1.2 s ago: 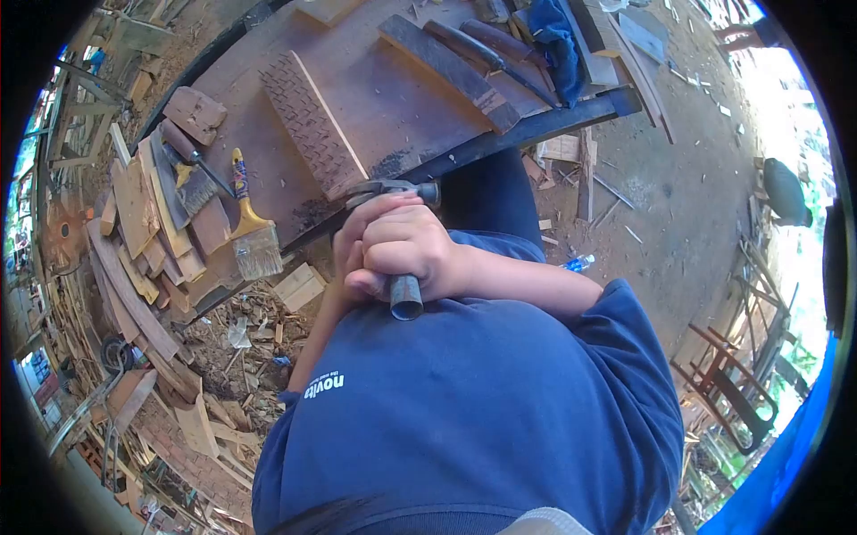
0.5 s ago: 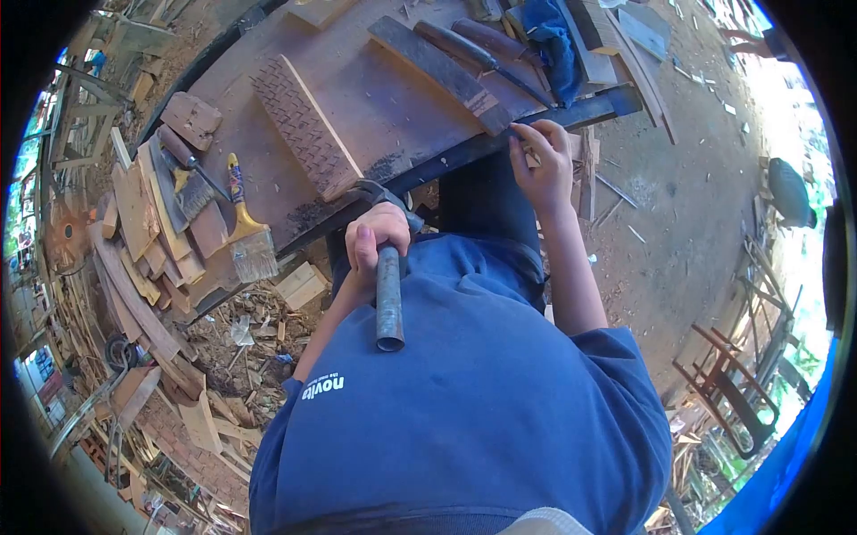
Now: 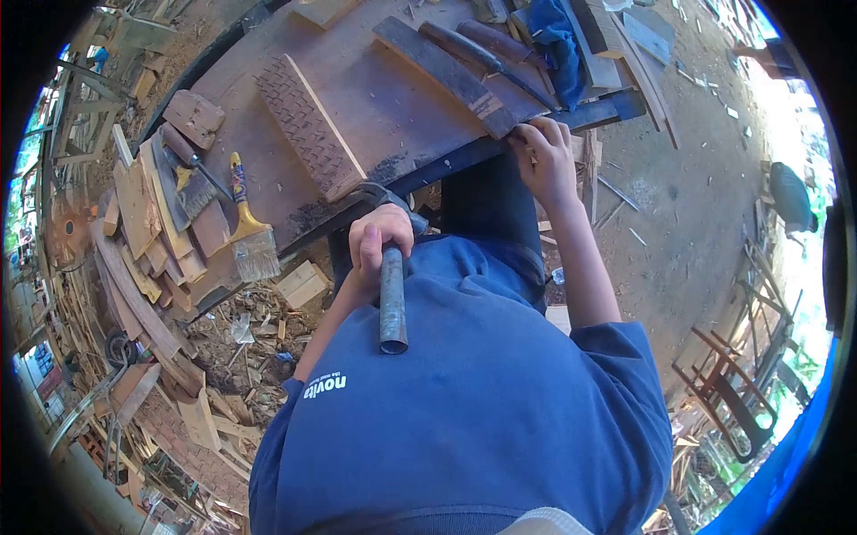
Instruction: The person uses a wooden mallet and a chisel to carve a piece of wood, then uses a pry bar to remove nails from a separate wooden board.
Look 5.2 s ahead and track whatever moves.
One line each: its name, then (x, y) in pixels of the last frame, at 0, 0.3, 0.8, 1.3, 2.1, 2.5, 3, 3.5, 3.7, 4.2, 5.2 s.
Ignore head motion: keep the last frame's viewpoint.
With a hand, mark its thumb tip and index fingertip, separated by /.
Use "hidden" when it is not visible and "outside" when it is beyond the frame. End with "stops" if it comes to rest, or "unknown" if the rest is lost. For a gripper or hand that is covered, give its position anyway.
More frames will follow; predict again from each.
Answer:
claw hammer with metal pipe handle: (392, 263) (390, 262) (387, 259) (392, 261) (391, 255) (392, 256) (393, 252) (396, 232) (388, 230) (376, 192) (290, 147)
left hand: (373, 228)/(401, 250) (373, 230)/(399, 250) (376, 230)/(399, 250) (377, 231)/(400, 250) (373, 227)/(397, 248) (375, 227)/(404, 248) (375, 219)/(405, 243) (406, 199)/(431, 192) (390, 169)/(391, 171) (353, 196)/(333, 170) (322, 138)/(323, 124)
right hand: (519, 140)/(520, 129) (518, 141)/(522, 131) outside outside outside outside outside (416, 348)/(364, 263) (426, 256)/(405, 211) (407, 202)/(391, 165) (268, 140)/(320, 165)

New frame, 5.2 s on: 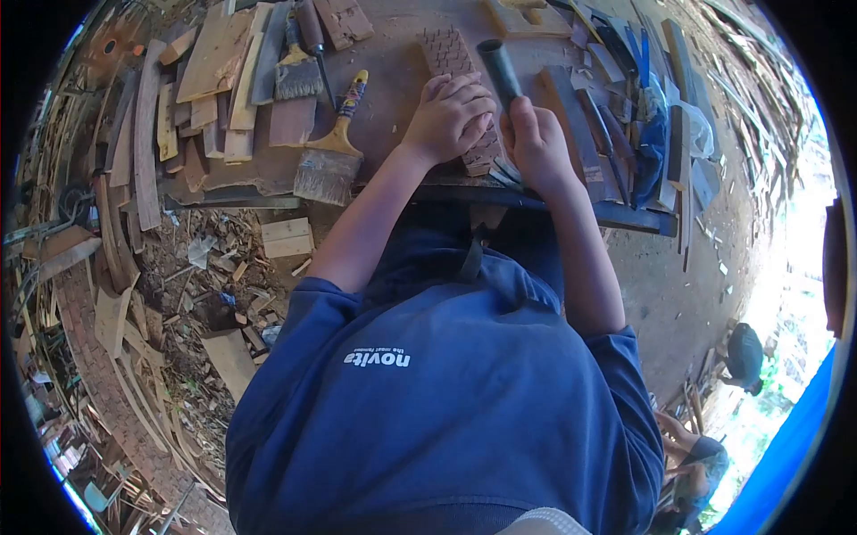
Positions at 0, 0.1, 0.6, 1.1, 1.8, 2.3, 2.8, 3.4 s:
claw hammer with metal pipe handle: (512, 110) (497, 107) (581, 175) (605, 175) (602, 136) (604, 150) (625, 155) (605, 158)
nail-studded wooden board: (461, 100) (459, 100) (461, 102) (467, 95) (471, 95) (473, 93) (470, 78) (499, 94)
left hand: (485, 117)/(491, 108) (477, 117)/(491, 101) (485, 121)/(492, 120) (501, 110)/(504, 109) (503, 110)/(506, 106) (504, 106)/(506, 100) (535, 140)/(538, 134) (523, 1)/outside
right hand: (519, 92)/(507, 138) (499, 93)/(495, 138) (637, 195)/(560, 173) (659, 200)/(601, 171) (655, 142)/(591, 142) (660, 157)/(618, 148) (680, 173)/(628, 155) (637, 177)/(581, 161)

